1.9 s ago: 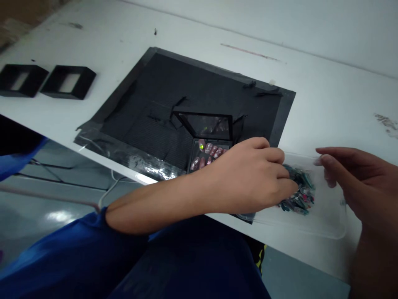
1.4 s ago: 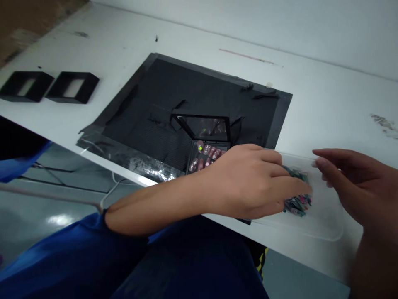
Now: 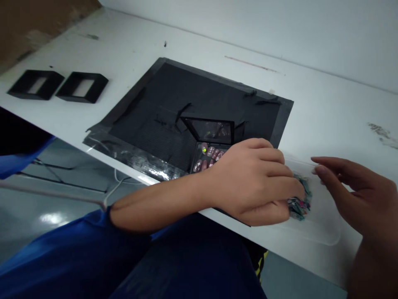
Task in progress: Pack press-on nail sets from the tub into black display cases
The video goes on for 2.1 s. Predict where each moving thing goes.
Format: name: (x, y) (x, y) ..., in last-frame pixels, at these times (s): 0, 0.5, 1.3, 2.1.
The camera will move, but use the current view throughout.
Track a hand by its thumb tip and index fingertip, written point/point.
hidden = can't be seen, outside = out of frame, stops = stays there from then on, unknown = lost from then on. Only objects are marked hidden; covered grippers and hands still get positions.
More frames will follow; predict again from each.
clear plastic tub of press-on nails: (299, 201) (297, 203) (280, 193) (284, 203)
left hand: (284, 194)/(299, 197) (277, 183)/(322, 180) (270, 180)/(265, 187) (280, 194)/(273, 197)

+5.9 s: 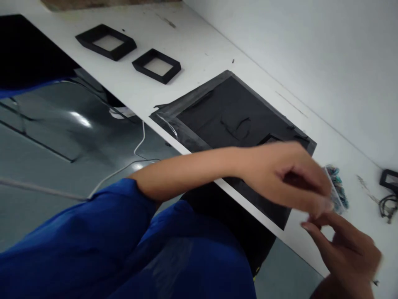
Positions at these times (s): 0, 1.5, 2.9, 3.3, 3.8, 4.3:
black display case with pink nails: (271, 140) (266, 159) stops
pink press-on nail: hidden (272, 182) (268, 172) (265, 172) (267, 170) (270, 176)
left hand: (342, 215)/(316, 220) (273, 154)/(268, 152) (265, 149)/(257, 150) (265, 148)/(259, 150) (264, 149)/(258, 150) (262, 150)/(262, 150)
right hand: (306, 223)/(314, 207) (274, 190)/(279, 189) (272, 180)/(275, 177) (266, 177)/(272, 176) (268, 174)/(274, 188) (279, 180)/(274, 181)

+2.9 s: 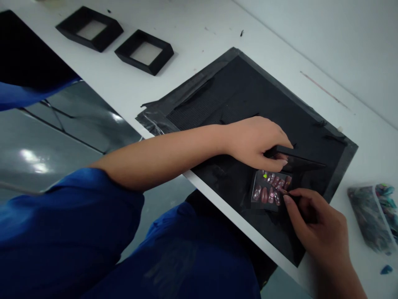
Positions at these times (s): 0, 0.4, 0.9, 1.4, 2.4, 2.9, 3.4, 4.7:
black display case with pink nails: (277, 178) (276, 177) (277, 177) (276, 177) (275, 207) (289, 181) (286, 187) (292, 176)
pink press-on nail: (283, 191) (278, 191) (282, 189) (285, 196) (284, 223) hidden hidden hidden
left hand: (279, 162)/(269, 161) (280, 160)/(271, 161) (278, 161)/(270, 161) (274, 165)/(275, 163) (298, 202)/(301, 201) (281, 203)/(286, 182) (278, 202)/(299, 186) (271, 173)/(289, 169)
right hand: (287, 200)/(292, 193) (280, 195)/(287, 193) (283, 193)/(290, 210) (297, 201)/(291, 197) (314, 213)/(334, 209) (284, 208)/(287, 195) (284, 202)/(283, 194) (304, 204)/(309, 186)

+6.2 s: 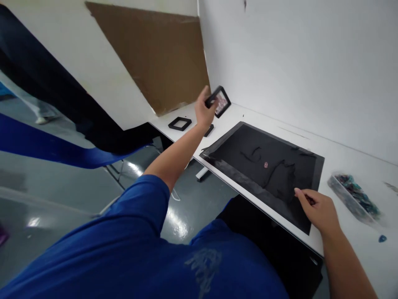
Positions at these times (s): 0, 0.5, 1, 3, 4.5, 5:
black display case with pink nails: (218, 101) (218, 114) (218, 114) (225, 116) stops
black display case: (209, 130) (209, 130) (209, 130) (311, 171) (307, 190) (304, 185)
left hand: (216, 101)/(212, 85) (222, 117)/(220, 113) (220, 118)/(218, 116) (320, 177)/(304, 142) (311, 223)/(315, 175) (301, 200)/(304, 168)
right hand: (295, 193)/(297, 199) (297, 193)/(297, 201) (296, 195)/(294, 199) (315, 197)/(313, 183) (303, 197)/(307, 189) (302, 196)/(306, 189)

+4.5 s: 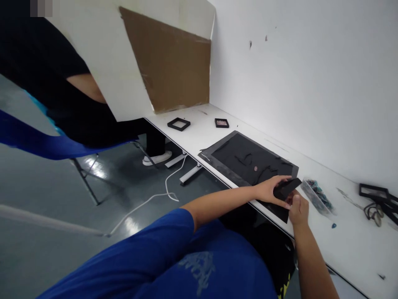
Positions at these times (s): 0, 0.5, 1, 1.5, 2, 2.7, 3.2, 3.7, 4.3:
black display case: (287, 189) (284, 185) (287, 187) (290, 195) (287, 199) (287, 197) (291, 195) (287, 193) (280, 190)
left hand: (289, 212)/(292, 176) (282, 197)/(285, 172) (282, 199)/(287, 181) (288, 206)/(293, 189) (289, 220)/(297, 187) (292, 219)/(295, 186) (291, 211)/(290, 177) (281, 194)/(287, 171) (277, 184)/(287, 179)
right hand: (283, 196)/(286, 190) (283, 194)/(285, 189) (287, 191)/(285, 186) (300, 193)/(293, 189) (292, 195)/(286, 191) (290, 196)/(284, 192) (298, 195)/(290, 193) (301, 192)/(296, 186) (285, 194)/(286, 190)

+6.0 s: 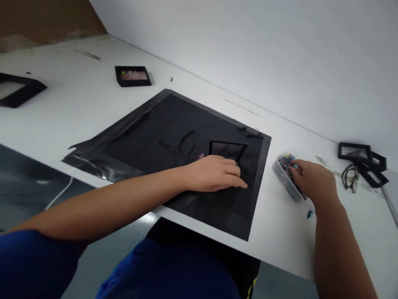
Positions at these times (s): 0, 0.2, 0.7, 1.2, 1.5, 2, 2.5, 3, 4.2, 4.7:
teal press-on nail: hidden hidden hidden (340, 166) (291, 176) (252, 186) (246, 200) (224, 173) (210, 164) (215, 164)
left hand: (236, 183)/(244, 185) (235, 184)/(243, 186) (234, 189)/(243, 191) (239, 203)/(243, 204) (243, 202)/(245, 201) (244, 201)/(256, 184) (242, 213)/(250, 198) (224, 185)/(230, 170) (227, 173)/(217, 165) (237, 229)/(213, 209)
right hand: (292, 169)/(291, 169) (298, 172)/(297, 170) (300, 173)/(302, 171) (329, 170)/(328, 173) (282, 184)/(284, 180) (244, 196)/(246, 197) (241, 210)/(243, 212) (252, 199)/(246, 176) (246, 202)/(238, 194) unknown

